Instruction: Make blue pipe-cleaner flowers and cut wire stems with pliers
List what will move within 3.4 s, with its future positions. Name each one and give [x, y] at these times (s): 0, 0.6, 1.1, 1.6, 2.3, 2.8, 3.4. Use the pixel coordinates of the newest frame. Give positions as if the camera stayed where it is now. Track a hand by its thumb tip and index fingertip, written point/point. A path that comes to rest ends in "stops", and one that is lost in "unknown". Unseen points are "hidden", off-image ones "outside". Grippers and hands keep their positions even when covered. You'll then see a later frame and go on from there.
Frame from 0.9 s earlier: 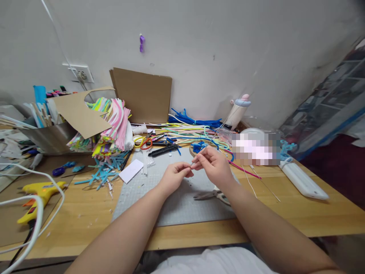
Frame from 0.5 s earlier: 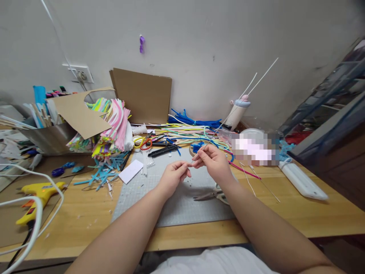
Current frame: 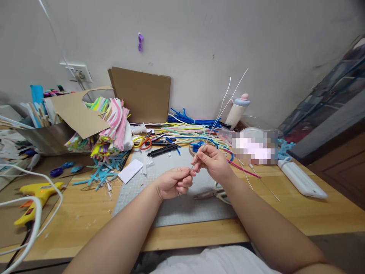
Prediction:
bundle of thin metal wires: [217, 122] [213, 121] [216, 118] [221, 132] [207, 169] [204, 173] [202, 168]
left hand: [191, 170]/[193, 175] [193, 176]/[193, 181] [192, 172]/[191, 178] [187, 189]/[184, 195] [167, 224]/[161, 235] [161, 228]/[159, 240] [151, 179]/[157, 173]
right hand: [199, 152]/[200, 156] [198, 156]/[199, 160] [199, 152]/[198, 155] [202, 154]/[203, 155] [235, 135]/[236, 138] [235, 140]/[234, 138] [243, 158]/[249, 161]

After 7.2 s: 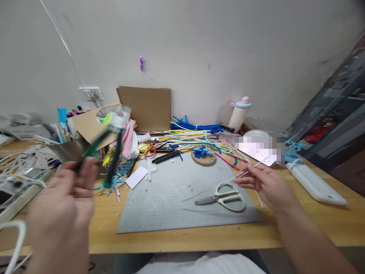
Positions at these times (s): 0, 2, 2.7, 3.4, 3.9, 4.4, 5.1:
bundle of thin metal wires: [228, 181] [213, 122] [208, 126] [201, 127] [208, 120] [213, 119] [215, 116]
green-handled pliers: [108, 143] [183, 186] stops
left hand: [92, 173]/[93, 167] [213, 157]/[216, 163] [208, 154]/[212, 160] [204, 155]/[207, 161] [206, 160]/[210, 164] [205, 169]/[209, 171] [205, 168]/[211, 170]
right hand: [245, 166]/[245, 169] [252, 166]/[255, 162] [300, 231]/[307, 239] [205, 163]/[206, 164] [205, 168]/[204, 172] [203, 170]/[204, 173] [217, 140]/[208, 152]

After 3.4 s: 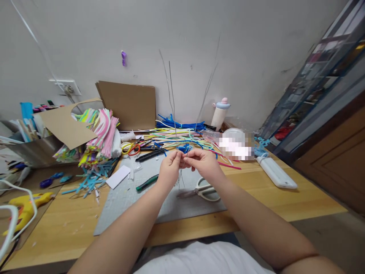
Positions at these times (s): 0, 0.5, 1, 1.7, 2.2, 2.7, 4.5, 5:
bundle of thin metal wires: [180, 126] [186, 119] [191, 118] [191, 115] [194, 116] [196, 118] [161, 197] [135, 230]
left hand: [182, 152]/[186, 158] [184, 156]/[188, 160] [184, 165]/[188, 167] [183, 165]/[190, 166] [185, 167]/[185, 178] [185, 168]/[188, 176] [117, 232]/[123, 213] [169, 192]/[166, 194]
right hand: [183, 159]/[184, 160] [184, 165]/[183, 168] [182, 166]/[183, 169] [190, 137]/[184, 149] [191, 141]/[188, 152] [194, 137]/[190, 147] [174, 180]/[170, 184] [156, 196]/[150, 204]

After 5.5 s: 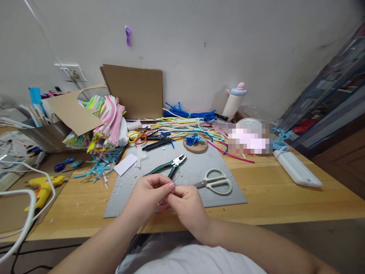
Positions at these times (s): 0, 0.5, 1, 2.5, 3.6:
bundle of thin metal wires: [140, 232] [140, 236] [126, 220] [126, 226] [135, 215]
green-handled pliers: [169, 167] [169, 167] [165, 168] [191, 197] [187, 204]
left hand: [177, 185]/[172, 189] [176, 185]/[171, 191] [153, 186]/[150, 194] [162, 179]/[160, 186] [169, 187]/[166, 193]
right hand: [161, 190]/[157, 199] [158, 195]/[155, 206] [160, 183]/[165, 181] [201, 227]/[180, 206] [212, 230]/[182, 211]

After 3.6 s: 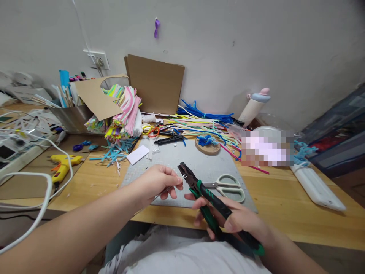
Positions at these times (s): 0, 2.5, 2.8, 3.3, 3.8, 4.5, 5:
bundle of thin metal wires: [149, 202] hidden [159, 196] [154, 205] [145, 229] [142, 234] [143, 236]
green-handled pliers: [208, 200] [205, 203] [200, 176] [208, 187] [212, 198] [214, 204] [215, 207]
right hand: [227, 231]/[196, 206] [217, 222]/[199, 195] [209, 196]/[201, 192] [211, 210]/[201, 202] [218, 223]/[204, 211] [230, 238]/[200, 220] [234, 244]/[210, 231]

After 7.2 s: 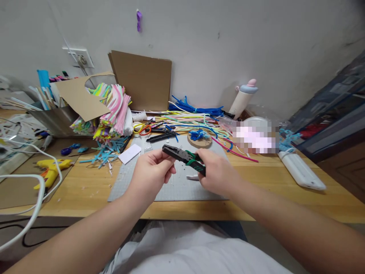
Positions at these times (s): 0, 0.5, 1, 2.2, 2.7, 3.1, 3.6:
bundle of thin metal wires: [128, 240] [126, 232] [162, 174] [106, 210] [114, 201] [130, 176] [132, 165]
green-handled pliers: [189, 159] [197, 183] [192, 186] [183, 195] [192, 198] [200, 193] [201, 183]
left hand: [177, 160]/[176, 163] [182, 169]/[176, 179] [173, 177]/[170, 168] [198, 185]/[194, 200] [206, 187]/[201, 200] [212, 184]/[206, 194] [209, 172]/[209, 179]
right hand: [202, 173]/[196, 163] [213, 214]/[199, 206] [202, 212]/[188, 201] unknown

